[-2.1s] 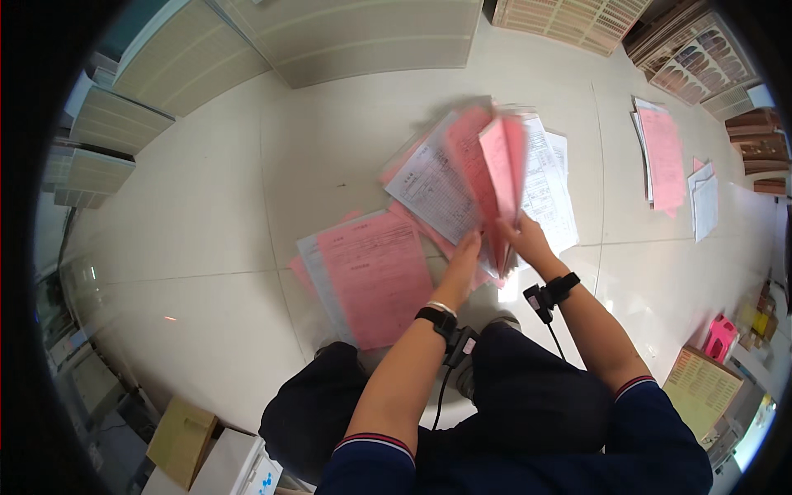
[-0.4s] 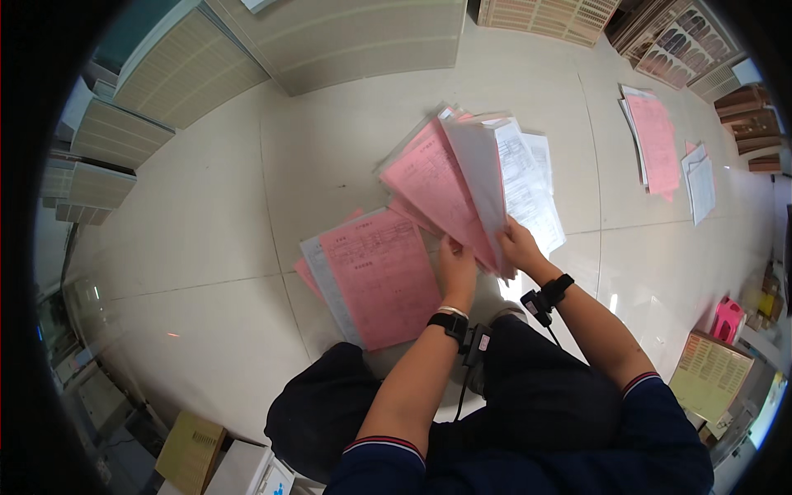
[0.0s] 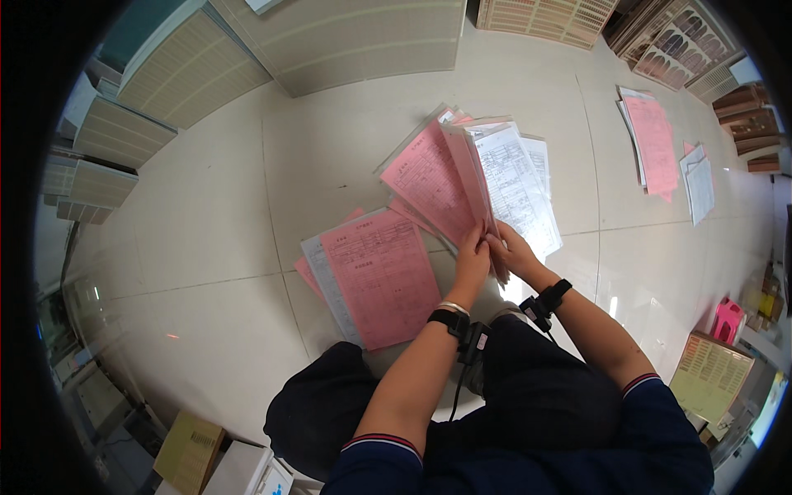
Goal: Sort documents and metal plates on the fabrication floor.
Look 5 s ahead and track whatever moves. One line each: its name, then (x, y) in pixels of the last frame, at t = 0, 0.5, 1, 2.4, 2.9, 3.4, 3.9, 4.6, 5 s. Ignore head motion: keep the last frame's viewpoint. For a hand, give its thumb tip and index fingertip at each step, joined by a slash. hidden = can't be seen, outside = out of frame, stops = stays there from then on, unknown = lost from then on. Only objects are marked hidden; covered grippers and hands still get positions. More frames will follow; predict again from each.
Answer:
stack of pink and white documents: (476, 188) (477, 187) (479, 186) (486, 186) (486, 187) (488, 187) (497, 186) (507, 187) (505, 186)
left hand: (484, 240)/(481, 219) (463, 248)/(454, 232) (489, 242)/(483, 223) (480, 238)/(478, 222) (490, 234)/(496, 225) (457, 230)/(450, 218) (499, 233)/(488, 211) (492, 232)/(486, 226) (468, 230)/(460, 230)
right hand: (488, 238)/(485, 222) (510, 226)/(520, 193) (492, 235)/(492, 209) (498, 233)/(496, 213) (497, 236)/(494, 215) (503, 231)/(499, 213) (505, 233)/(501, 218) stops

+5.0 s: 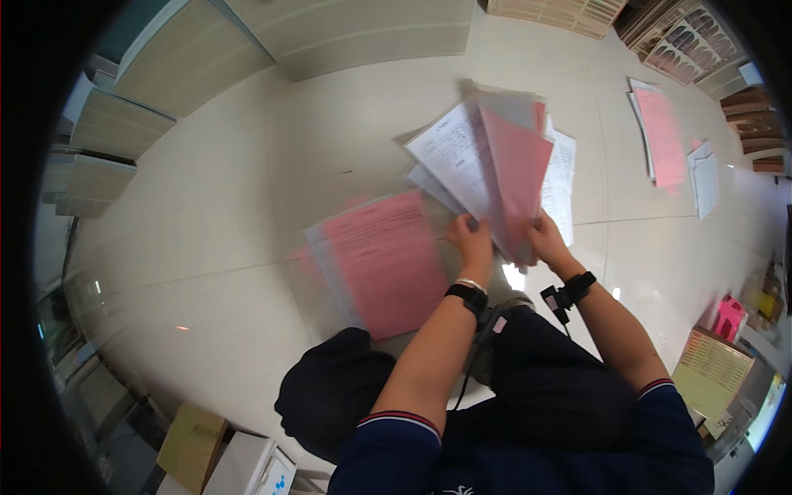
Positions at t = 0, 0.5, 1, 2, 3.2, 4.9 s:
stack of pink and white documents: (517, 173) (538, 165) (535, 161) (498, 189) (504, 184) (644, 225)
white printed document: (454, 158) (446, 195) (380, 248) (363, 248) (363, 248) hidden
left hand: (479, 216)/(471, 217) (429, 233)/(424, 234) (418, 261)/(403, 235) (455, 234)/(463, 237) (467, 228)/(467, 213) unknown
right hand: (522, 224)/(518, 206) (553, 206)/(548, 186) (544, 201)/(537, 198) (534, 222)/(518, 228) (542, 232)/(567, 211) unknown

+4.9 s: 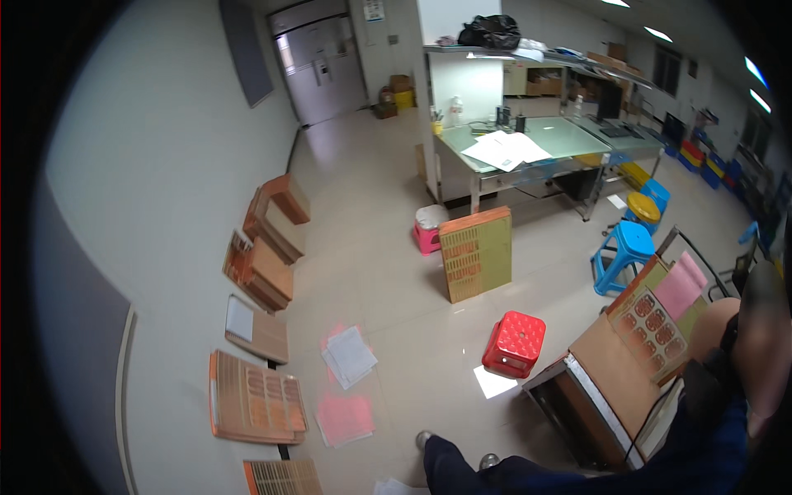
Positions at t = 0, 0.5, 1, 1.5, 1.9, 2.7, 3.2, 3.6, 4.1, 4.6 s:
pink form in a plastic sleeve: (525, 147) (525, 147) (525, 147) (525, 147) (525, 147) (530, 160) (488, 138) (386, 154) (345, 182) (331, 181)
left hand: outside/(436, 494) (411, 242)/(418, 221) (438, 212)/(444, 205) (448, 189)/(451, 188) (478, 193)/(480, 193) (489, 201)/(489, 201) (460, 208)/(460, 207) (410, 192)/(401, 192) (375, 226)/(373, 226) (374, 230)/(365, 231)

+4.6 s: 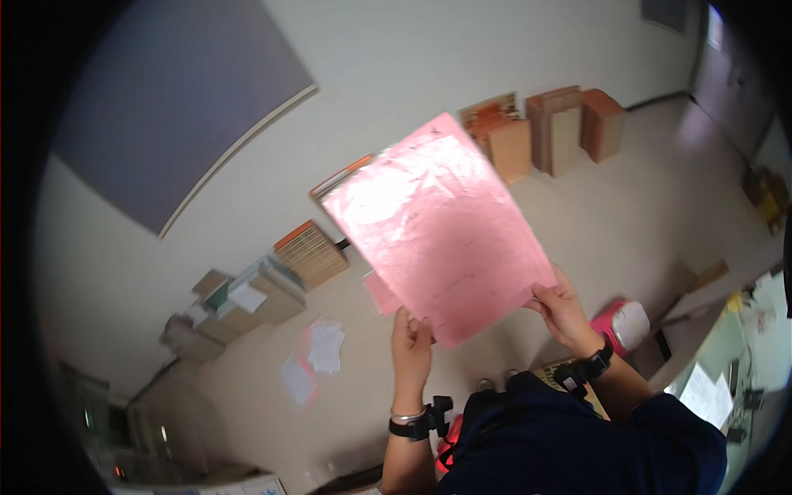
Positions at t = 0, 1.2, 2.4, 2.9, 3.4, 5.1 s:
pink form in a plastic sleeve: (439, 231) (412, 295) (321, 294) (290, 324) (311, 318) (257, 236)
left hand: (426, 317)/(424, 304) (325, 381)/(321, 370) (310, 436)/(313, 434) (256, 413)/(260, 411) (264, 417)/(269, 416) (250, 278)/(250, 276)
right hand: (536, 286)/(532, 262) (430, 285)/(432, 285) (325, 289)/(330, 287) (293, 316)/(297, 314) (313, 312)/(320, 311) (256, 241)/(261, 243)

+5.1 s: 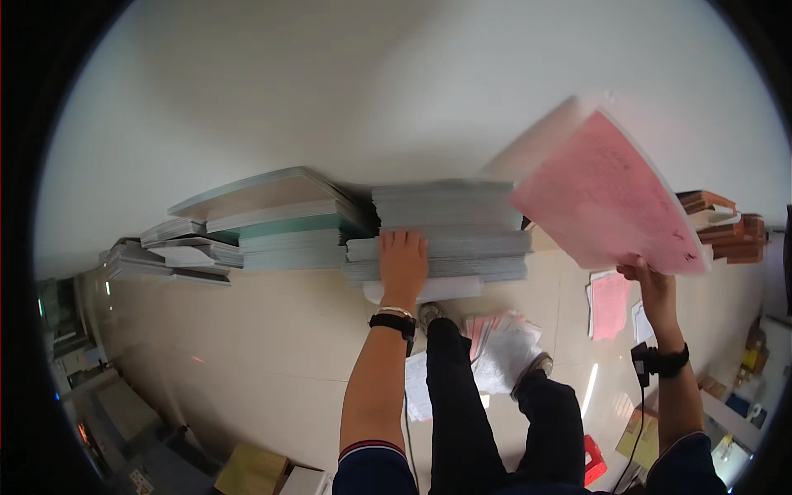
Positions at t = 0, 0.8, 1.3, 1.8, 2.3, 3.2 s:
pink form in a plastic sleeve: (606, 200) (517, 177) (514, 175) (483, 195) (457, 227) (450, 201)
thick stack of copper-faced plates: (438, 260) (445, 312) (449, 323) stops
left hand: (421, 240)/(418, 233) (422, 308)/(418, 301) (432, 274)/(431, 239) (433, 294)/(430, 256) (415, 278)/(411, 254) (343, 341)/(352, 341)
right hand: (640, 256)/(629, 255) (561, 219)/(554, 212) (560, 222)/(546, 220) (525, 228)/(514, 227) (505, 233)/(506, 212) (532, 314)/(523, 310)

